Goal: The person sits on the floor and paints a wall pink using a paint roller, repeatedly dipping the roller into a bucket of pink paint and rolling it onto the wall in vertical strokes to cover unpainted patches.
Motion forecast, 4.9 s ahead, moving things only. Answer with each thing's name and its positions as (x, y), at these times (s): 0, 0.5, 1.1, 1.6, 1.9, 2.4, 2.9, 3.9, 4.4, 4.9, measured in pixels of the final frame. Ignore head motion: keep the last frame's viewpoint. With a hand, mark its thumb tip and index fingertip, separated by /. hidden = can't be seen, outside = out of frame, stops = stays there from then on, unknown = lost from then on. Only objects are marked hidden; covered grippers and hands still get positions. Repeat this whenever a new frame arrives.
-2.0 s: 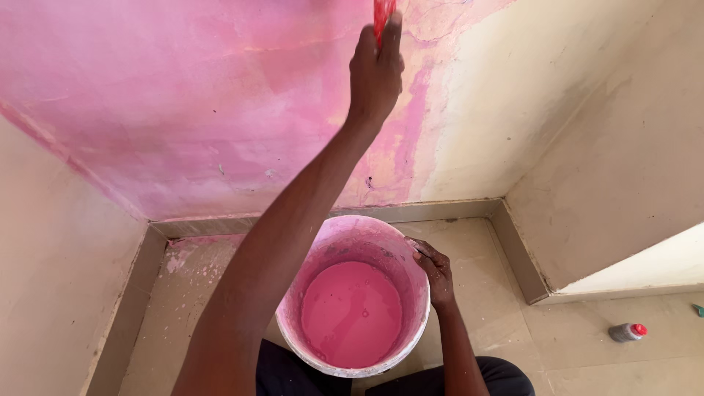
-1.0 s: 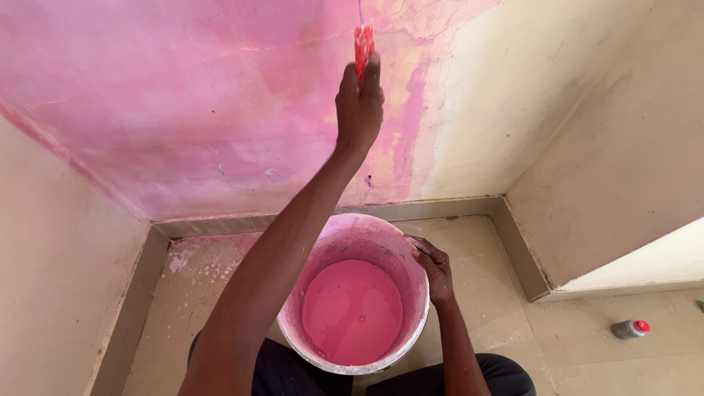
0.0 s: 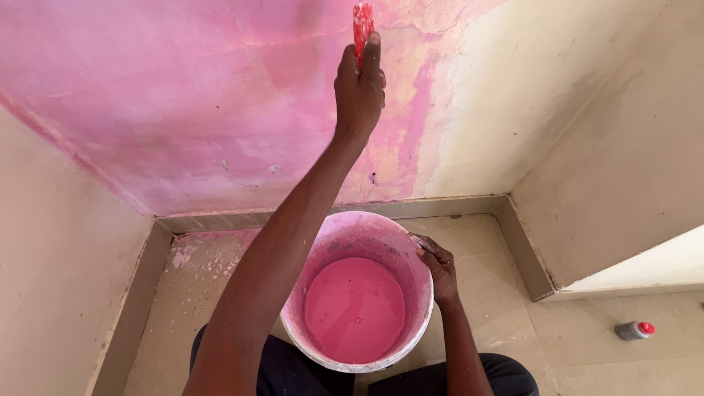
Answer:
small paint roller with red handle: (362, 15) (361, 157) (362, 32) (359, 134) (363, 25) (356, 151) (365, 16) (398, 45) (381, 148) (394, 75)
left hand: (375, 46)/(376, 72) (372, 180)/(370, 194) (374, 64)/(375, 87) (370, 161)/(369, 175) (375, 57)/(374, 84) (364, 174)/(364, 188) (377, 47)/(375, 70) (408, 76)/(398, 103) (390, 173)/(384, 188) (404, 107)/(397, 127)

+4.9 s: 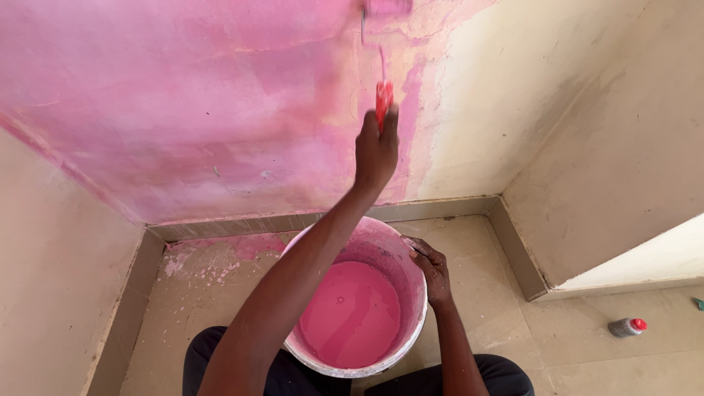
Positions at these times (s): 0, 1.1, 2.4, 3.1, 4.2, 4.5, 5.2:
small paint roller with red handle: (384, 79) (389, 68) (390, 149) (441, 45) (374, 40) (315, 153) (297, 44)
left hand: (394, 111)/(389, 131) (400, 100)/(393, 121) (398, 174)/(391, 186) (447, 77)/(431, 100) (384, 77)/(388, 86) (320, 176)/(323, 192) (309, 69)/(315, 95)

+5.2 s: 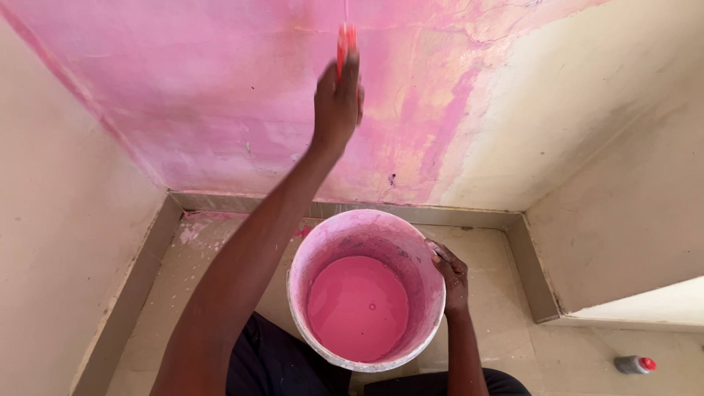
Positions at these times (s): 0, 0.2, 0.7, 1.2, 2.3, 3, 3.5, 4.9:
small paint roller with red handle: (347, 31) (342, 98) (354, 43) (347, 88) (344, 48) outside (343, 137) (341, 180)
left hand: (355, 58)/(356, 85) (349, 126)/(349, 145) (361, 71)/(359, 97) (352, 114)/(348, 137) (350, 79)/(349, 105) (369, 2)/(367, 37) (348, 162)/(347, 180) (342, 192)/(343, 209)

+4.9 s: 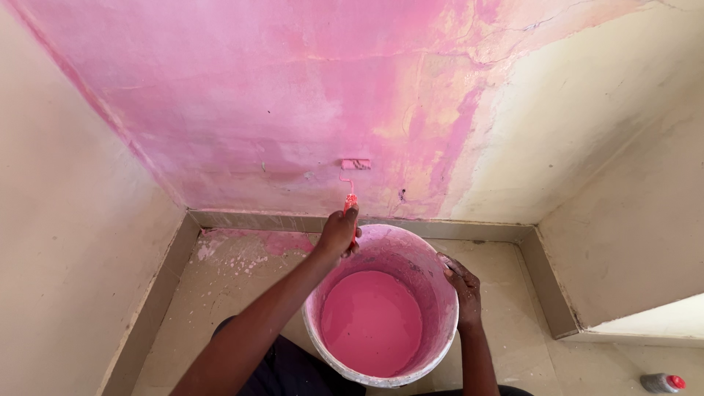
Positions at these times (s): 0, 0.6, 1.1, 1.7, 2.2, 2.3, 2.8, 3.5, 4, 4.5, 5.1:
small paint roller with red handle: (352, 196) (353, 201) (348, 120) (344, 190) (323, 77) (328, 124) (329, 165) (324, 156) (306, 93) (312, 125) (347, 192)
left hand: (353, 208)/(354, 225) (357, 198)/(358, 206) (355, 142)/(349, 160) (349, 200)/(348, 220) (329, 105)/(335, 127) (332, 144)/(333, 164) (333, 181)/(332, 199) (326, 174)/(328, 192) (312, 114)/(315, 137) (316, 148)/(317, 165) (346, 209)/(354, 222)
right hand: (447, 270)/(439, 258) (447, 269)/(438, 257) (448, 272)/(441, 260) (447, 271)/(440, 258) (447, 271)/(439, 259) (447, 271)/(440, 259) (448, 270)/(439, 258) (446, 269)/(438, 257) (447, 269)/(439, 257) (447, 271)/(440, 258) (463, 266)/(462, 250)

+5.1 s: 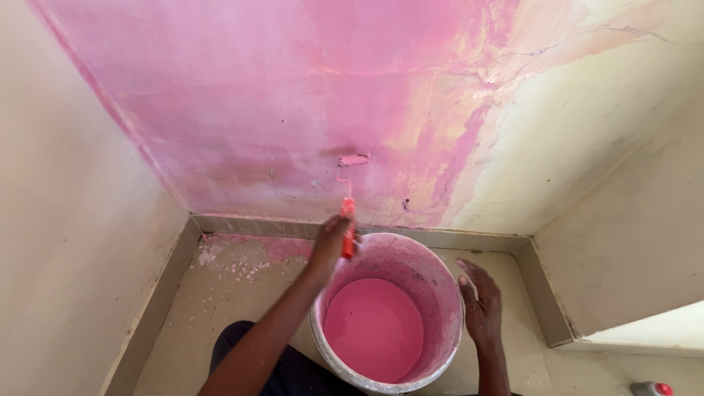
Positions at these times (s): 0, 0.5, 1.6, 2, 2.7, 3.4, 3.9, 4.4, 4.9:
small paint roller with red handle: (349, 200) (426, 264) (455, 309) (453, 311) (440, 303) (470, 292) (494, 300) (479, 251) (486, 134)
left hand: (348, 217)/(355, 230) (408, 296)/(414, 280) (350, 301)/(354, 297) (344, 300)/(347, 299) (349, 300)/(352, 298) (354, 297)/(357, 296) (358, 298)/(361, 295) (356, 298)/(358, 295) (351, 295)/(353, 292)
right hand: (462, 275)/(460, 260) (436, 304)/(435, 291) (470, 338)/(474, 315) (468, 341)/(476, 320) (462, 337)/(453, 306) (497, 318)/(478, 293) (533, 333)/(502, 299) (479, 288)/(487, 277) (472, 168)/(494, 152)

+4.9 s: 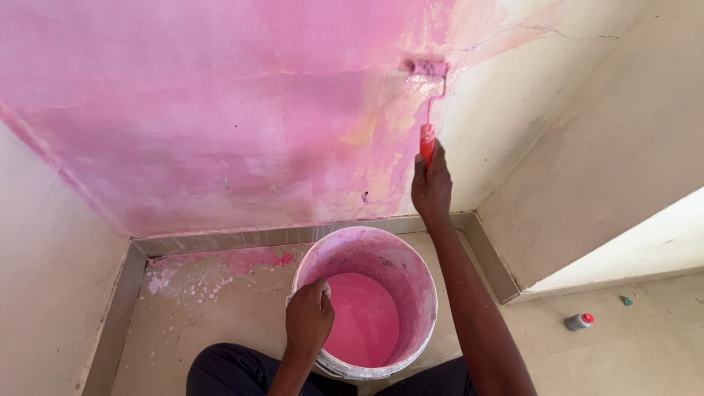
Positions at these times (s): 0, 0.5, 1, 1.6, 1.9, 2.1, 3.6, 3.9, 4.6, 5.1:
small paint roller with red handle: (428, 123) (405, 172) (409, 134) (408, 113) (382, 163) (376, 169) (387, 141) (391, 120) (379, 159) (407, 93)
right hand: (420, 156)/(437, 139) (398, 201)/(407, 191) (399, 166)/(412, 155) (393, 148)/(409, 134) (370, 199)/(385, 174) (365, 210)/(378, 183) (411, 176)/(402, 165) (391, 162)/(395, 150) (368, 198)/(378, 178) (393, 147)/(407, 121)

